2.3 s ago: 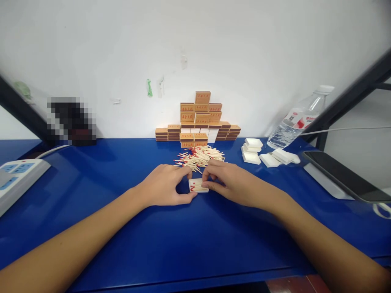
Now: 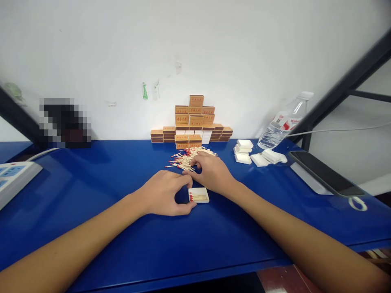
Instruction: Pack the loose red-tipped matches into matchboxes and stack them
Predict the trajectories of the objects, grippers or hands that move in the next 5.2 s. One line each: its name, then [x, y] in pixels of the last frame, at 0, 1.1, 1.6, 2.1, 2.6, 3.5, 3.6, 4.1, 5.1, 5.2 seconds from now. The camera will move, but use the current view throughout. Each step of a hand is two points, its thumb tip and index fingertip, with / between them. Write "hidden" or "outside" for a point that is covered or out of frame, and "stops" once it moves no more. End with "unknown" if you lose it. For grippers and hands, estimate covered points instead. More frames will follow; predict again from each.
white matchbox tray: [199, 195] [193, 183] [194, 185] [197, 193] [200, 198] [193, 185] [195, 187] stops
small bunch of red-tipped matches: [191, 168] [195, 182] [193, 185] [197, 195] hidden hidden hidden hidden hidden hidden
red-tipped match: hidden hidden [191, 172] [194, 174] [189, 173] [193, 184] hidden hidden hidden hidden
left hand: [193, 203]/[187, 192] [189, 190]/[184, 180] [190, 193]/[184, 184] [191, 200]/[187, 190] [194, 206]/[189, 196] [189, 191]/[184, 183] [190, 194]/[185, 186] stops
right hand: [186, 171]/[194, 170] [201, 183]/[205, 182] [198, 179]/[204, 182] [199, 175]/[202, 179] [188, 175]/[192, 175] [197, 180]/[200, 183] [201, 173]/[202, 177] [194, 187]/[199, 190] [198, 189]/[202, 191] [196, 189]/[202, 191]

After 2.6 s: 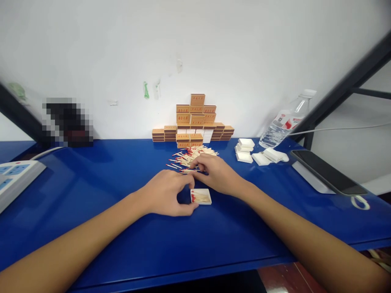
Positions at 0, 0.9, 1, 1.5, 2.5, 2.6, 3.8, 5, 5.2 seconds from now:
white matchbox tray: [201, 196] [194, 183] [196, 185] [197, 188] [197, 187] [197, 187] stops
red-tipped match: [190, 172] [194, 182] hidden hidden hidden hidden hidden hidden hidden
left hand: [195, 204]/[191, 194] [191, 190]/[185, 181] [191, 192]/[186, 184] [192, 195]/[185, 187] [192, 194]/[186, 187] [192, 195]/[186, 187] [193, 195]/[184, 187] [192, 193]/[189, 186] [193, 194]/[189, 186]
right hand: [190, 173]/[193, 173] [199, 178]/[201, 182] [202, 171]/[203, 175] [195, 185]/[201, 189] [199, 188]/[203, 189] [198, 187]/[203, 189] [200, 181]/[200, 183] [205, 183]/[207, 187] [203, 171]/[206, 172]

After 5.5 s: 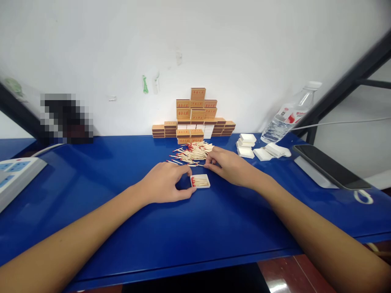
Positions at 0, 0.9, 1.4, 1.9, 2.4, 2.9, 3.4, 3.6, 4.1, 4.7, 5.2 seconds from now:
white matchbox tray: [200, 181] [200, 183] [200, 182] [199, 180] [199, 180] [196, 171] [198, 171] [195, 175] [194, 175] [194, 178] [196, 184]
red-tipped match: [198, 166] [208, 159] [210, 156] [198, 177] hidden hidden hidden hidden hidden hidden hidden
left hand: [193, 188]/[189, 181] [193, 191]/[190, 182] [193, 189]/[190, 181] [192, 187]/[188, 181] [193, 187]/[189, 181] [193, 178]/[187, 172] [192, 180]/[187, 172] [191, 183]/[185, 176] [189, 184]/[185, 176] [188, 187]/[186, 176] [189, 191]/[188, 182]
right hand: [207, 163]/[209, 166] [211, 160]/[219, 166] [215, 159]/[217, 160] [199, 178]/[200, 181] [201, 174]/[200, 172] [197, 172]/[201, 170] [201, 169]/[202, 170] [201, 175]/[201, 176] [199, 182]/[200, 178] [196, 181]/[200, 181] [197, 178]/[199, 180]

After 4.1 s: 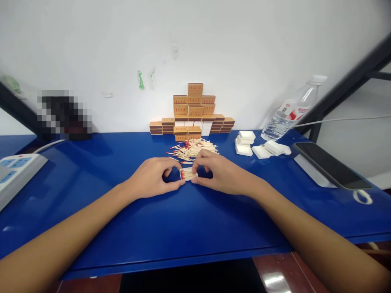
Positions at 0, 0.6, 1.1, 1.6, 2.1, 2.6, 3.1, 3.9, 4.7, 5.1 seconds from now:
white matchbox tray: [189, 173] [189, 175] [191, 182] [190, 181] [188, 178] stops
red-tipped match: hidden hidden [186, 164] [187, 164] [196, 167] [196, 167] [197, 168] [189, 177] hidden hidden
red-tipped match: hidden hidden hidden hidden hidden hidden hidden hidden [183, 160] [192, 165]
right hand: [194, 180]/[195, 176] [190, 179]/[195, 179] [192, 176]/[194, 178] [191, 163]/[193, 164] [202, 166]/[204, 168] [202, 163]/[203, 167] [198, 167]/[202, 170] [190, 176]/[193, 179] [185, 161]/[187, 163] [196, 162]/[198, 165]

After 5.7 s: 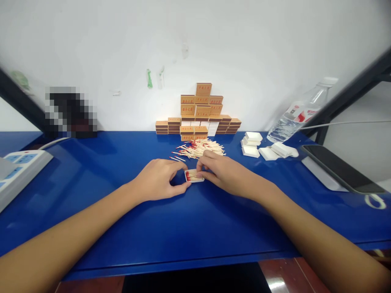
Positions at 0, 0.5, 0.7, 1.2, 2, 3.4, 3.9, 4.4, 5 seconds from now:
red-tipped match: hidden hidden hidden hidden [199, 152] [199, 171] [197, 172] [194, 173] hidden
right hand: [198, 173]/[200, 175] [202, 160]/[205, 162] [205, 159]/[208, 162] [210, 159]/[211, 161] [200, 153]/[203, 154] [202, 173]/[203, 173] [205, 169]/[208, 172] [197, 175]/[197, 176] [192, 180]/[193, 180]

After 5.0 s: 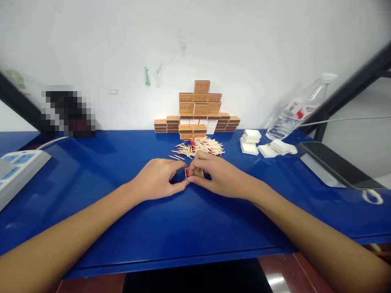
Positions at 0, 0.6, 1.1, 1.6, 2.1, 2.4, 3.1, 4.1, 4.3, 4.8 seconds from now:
white matchbox tray: [194, 173] [195, 173] [195, 174] [195, 174] [195, 174] [195, 175] [195, 175] [195, 176] [197, 180] [198, 182]
left hand: [188, 180]/[184, 176] [187, 181]/[186, 174] [188, 182]/[187, 176] [188, 181]/[189, 171] [188, 181]/[189, 172] [188, 181]/[189, 171] [188, 181]/[188, 173] [189, 183]/[188, 174] [190, 187]/[189, 179] [190, 188]/[189, 180]
right hand: [192, 178]/[193, 179] [193, 179]/[195, 180] [193, 177]/[197, 179] [204, 170]/[208, 173] [199, 173]/[203, 176] [199, 173]/[201, 176] [202, 173]/[198, 177] [196, 171]/[201, 174] [194, 159]/[199, 162] [190, 154]/[194, 157]

